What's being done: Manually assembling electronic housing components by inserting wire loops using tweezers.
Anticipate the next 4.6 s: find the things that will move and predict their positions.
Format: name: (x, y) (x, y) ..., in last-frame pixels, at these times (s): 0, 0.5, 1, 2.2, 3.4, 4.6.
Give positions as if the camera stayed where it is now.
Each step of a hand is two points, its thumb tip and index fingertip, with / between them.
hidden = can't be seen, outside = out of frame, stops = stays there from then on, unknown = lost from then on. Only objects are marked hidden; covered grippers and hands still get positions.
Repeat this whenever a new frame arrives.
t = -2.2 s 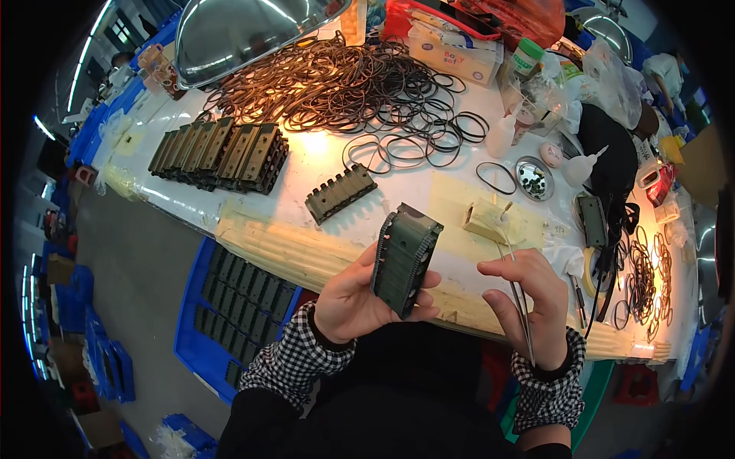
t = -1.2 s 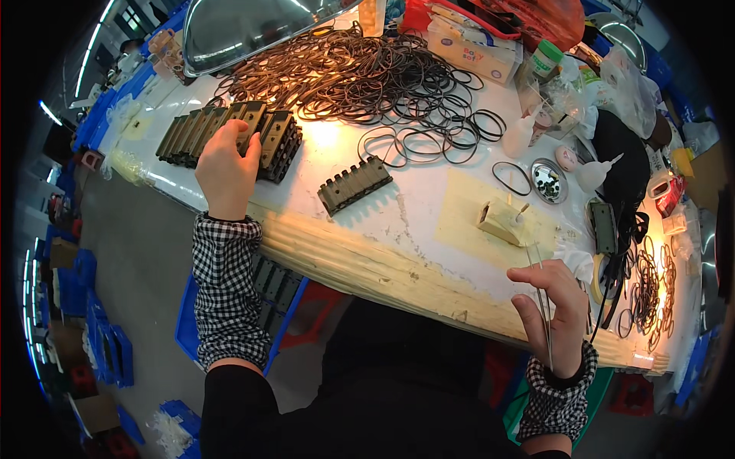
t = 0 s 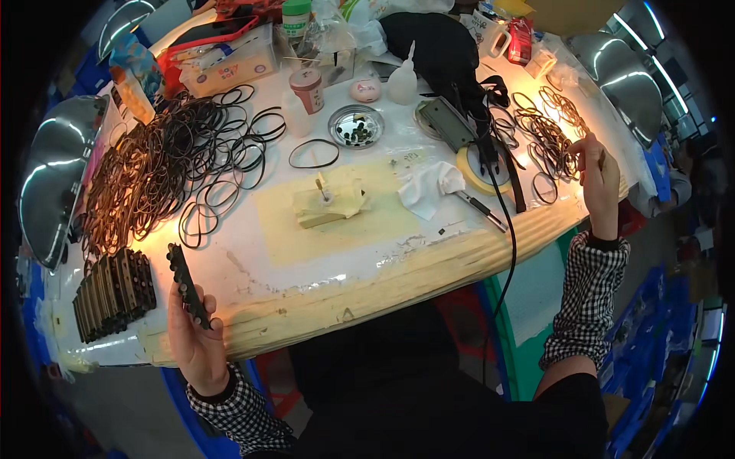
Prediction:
dark green wheeled housing: (187, 287) (193, 307) (195, 299) (287, 314) (336, 335) (314, 310)
metal tweezers: (601, 161) hidden hidden (414, 209) (421, 262) (434, 294)
black rubber track loop: hidden hidden (556, 93) (348, 274) (354, 269) (361, 312)
left hand: (179, 305)/(180, 272) (191, 312)/(179, 289) (187, 300)/(189, 269) (267, 316)/(302, 254) (341, 356)/(358, 297) (311, 315)/(328, 281)
right hand: (587, 137)/(572, 155) (528, 95)/(530, 89) (563, 79)/(562, 69) (364, 245)/(351, 258) (366, 250)/(341, 244) (362, 280)/(340, 266)

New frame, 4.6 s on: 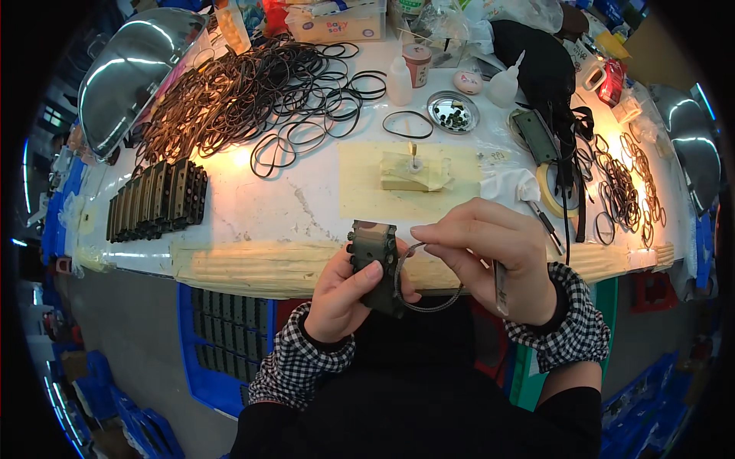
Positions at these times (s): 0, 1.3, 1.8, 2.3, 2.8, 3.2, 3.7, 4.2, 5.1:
dark green wheeled housing: (376, 266) (378, 260) (382, 263) (375, 255) (375, 256) (369, 253) (371, 257) (364, 259) (368, 251)
metal tweezers: (500, 281) (464, 224) (441, 231) (457, 245) (438, 270) (443, 271) (446, 282) (452, 290) (450, 277)
black rubber track loop: (427, 279) (398, 260) (399, 253) (388, 252) (382, 249) (375, 251) (370, 260) (373, 270) (393, 250)
left hand: (372, 269)/(396, 243) (380, 260)/(389, 238) (385, 261)/(395, 238) (371, 254)/(382, 230) (367, 253)/(379, 233) (364, 251)/(378, 231) (353, 251)/(378, 232) (367, 261)/(379, 227) (387, 256)/(384, 229)
right hand: (436, 249)/(423, 227) (410, 240)/(407, 232) (406, 243)/(409, 242) (404, 244)/(395, 222) (402, 250)/(391, 231) (397, 253)/(387, 229) (397, 261)/(388, 237) (397, 263)/(388, 243) (399, 272)/(410, 276)

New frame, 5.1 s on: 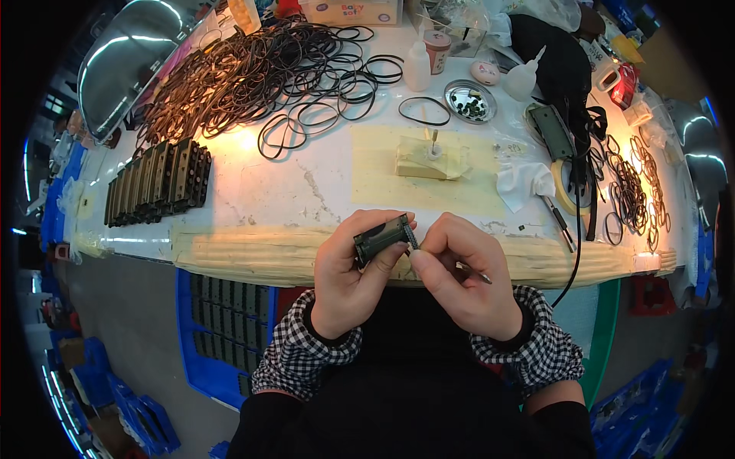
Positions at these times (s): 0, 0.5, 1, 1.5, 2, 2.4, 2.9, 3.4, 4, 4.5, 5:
dark green wheeled housing: (382, 239) (385, 245) (388, 246) (394, 251) (394, 248) (392, 245) (393, 252) (378, 246) (277, 184) (303, 178) (295, 181)
metal tweezers: (469, 270) (476, 257) (474, 259) (475, 246) (478, 249) (474, 251) (471, 250) (466, 248) (473, 234) (503, 227) (515, 225)
black rubber track loop: (410, 239) (412, 239) (414, 241) (413, 242) (418, 248) (416, 248) (414, 248) (401, 234) (294, 170) (308, 156) (303, 155)
left hand: (402, 245)/(401, 216) (405, 246)/(405, 218) (406, 248)/(406, 218) (399, 245)/(406, 219) (409, 247)/(412, 220) (411, 249)/(410, 220) (409, 249)/(410, 220) (398, 248)/(395, 220) (286, 193)/(273, 157) (318, 192)/(296, 144) (301, 184)/(282, 144)
right hand: (415, 262)/(427, 267) (419, 246)/(426, 256) (419, 246)/(428, 256) (418, 242)/(429, 252) (424, 246)/(438, 256) (422, 244)/(436, 252) (417, 248)/(436, 256) (407, 247)/(425, 250) (477, 240)/(482, 225) (511, 227)/(514, 216) (575, 213)/(582, 209)

